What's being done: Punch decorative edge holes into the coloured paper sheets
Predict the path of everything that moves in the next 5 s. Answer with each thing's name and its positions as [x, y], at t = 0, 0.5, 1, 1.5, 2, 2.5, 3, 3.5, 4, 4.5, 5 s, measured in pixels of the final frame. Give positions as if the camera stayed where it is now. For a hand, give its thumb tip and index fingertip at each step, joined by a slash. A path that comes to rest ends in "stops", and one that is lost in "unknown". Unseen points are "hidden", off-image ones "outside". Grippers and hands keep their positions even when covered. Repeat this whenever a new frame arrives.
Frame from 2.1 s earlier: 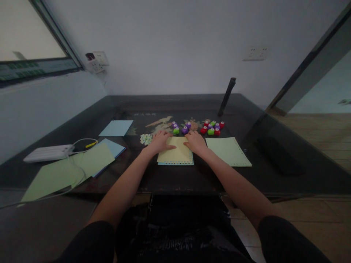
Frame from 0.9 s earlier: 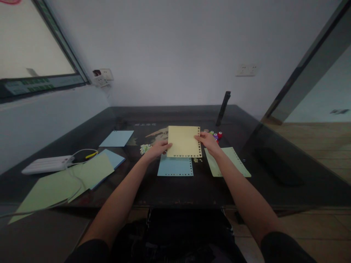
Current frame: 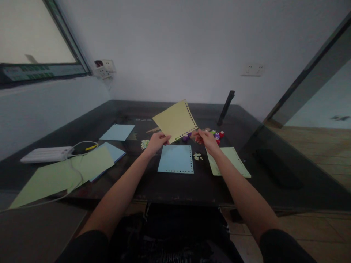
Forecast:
yellow paper sheet with punched edges: [175, 121] [166, 117] [166, 117] [183, 122] [191, 126] [187, 126] [192, 126] stops
green craft punch: hidden [176, 138] [176, 139] [197, 142] [201, 146] stops
left hand: [171, 137]/[169, 141] [166, 132]/[165, 136] [166, 132]/[164, 136] [183, 139]/[181, 142] [190, 143]/[189, 147] [188, 142]/[188, 144] [193, 144]/[191, 144] [194, 145]/[194, 147] [194, 147]/[194, 150] stops
right hand: [198, 130]/[195, 136] [177, 139]/[180, 137] [175, 140]/[179, 136] [193, 146]/[197, 140] [202, 146]/[202, 142] [200, 149]/[200, 144] [200, 148]/[200, 146] [199, 149]/[201, 145] [199, 150]/[200, 146] stops

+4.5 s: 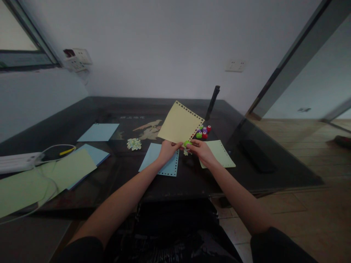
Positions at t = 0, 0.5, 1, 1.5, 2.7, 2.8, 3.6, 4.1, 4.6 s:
right hand: [186, 145]/[186, 143] [186, 146]/[187, 143] [186, 146]/[187, 143] [186, 146]/[187, 144] [187, 146]/[187, 143] [187, 146]/[187, 143] [187, 145]/[187, 140] [192, 138]/[189, 143] [188, 144]/[188, 145]

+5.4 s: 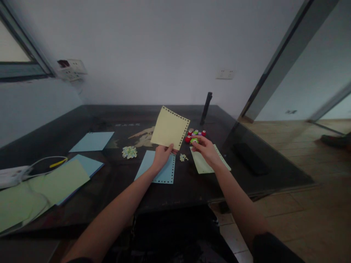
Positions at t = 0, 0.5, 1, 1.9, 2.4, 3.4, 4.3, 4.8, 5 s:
yellow paper sheet with punched edges: [170, 129] [173, 130] [175, 132] [187, 136] [204, 143] [209, 158] stops
green craft punch: [194, 141] [209, 134] [208, 138] hidden hidden [205, 139] stops
left hand: [174, 144]/[176, 151] [173, 144]/[174, 151] [174, 145]/[173, 152] [177, 146]/[173, 152] [192, 150]/[189, 157] [198, 163]/[194, 167] [195, 148]/[196, 145] [165, 154]/[167, 149] [158, 161]/[158, 150]
right hand: [192, 143]/[191, 138] [206, 135]/[208, 134] [203, 139]/[204, 137] [200, 141]/[201, 141] [218, 146]/[218, 142] [223, 161]/[222, 157] [219, 155]/[218, 150] [195, 153]/[193, 148] [172, 159]/[173, 149]

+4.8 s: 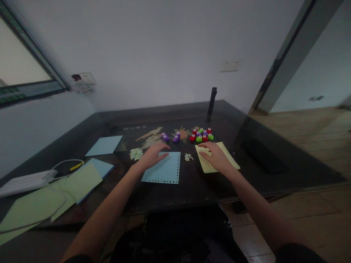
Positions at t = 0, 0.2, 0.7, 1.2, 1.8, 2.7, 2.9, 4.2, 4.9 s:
blue paper sheet with punched edges: [163, 167] [163, 167] [163, 167] [163, 167] [162, 161] [170, 137] [170, 137] [196, 126] [196, 126]
left hand: [170, 154]/[172, 150] [164, 161]/[164, 151] [163, 160]/[161, 149] [163, 160]/[160, 150] [157, 146]/[154, 141] [160, 147]/[162, 150] [160, 147]/[161, 151] [166, 139]/[165, 136] [168, 141]/[166, 138]
right hand: [200, 153]/[197, 147] [177, 159]/[178, 150] [173, 157]/[175, 149] [173, 157]/[173, 147] [177, 146]/[179, 146] [180, 146]/[181, 147] [181, 147]/[180, 146] [198, 139]/[199, 139] [197, 141]/[198, 139]

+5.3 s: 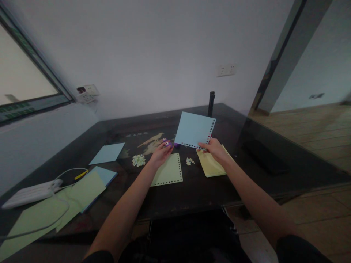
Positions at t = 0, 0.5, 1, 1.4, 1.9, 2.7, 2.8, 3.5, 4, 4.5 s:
blue paper sheet with punched edges: [195, 130] [195, 131] [200, 125] [196, 128] [194, 129] [192, 132] stops
purple craft punch: [168, 144] [179, 151] [179, 149] [179, 148] stops
left hand: [170, 146]/[169, 142] [178, 148]/[179, 145] [183, 151]/[181, 149] [182, 150]/[181, 147] [182, 149]/[180, 148] stops

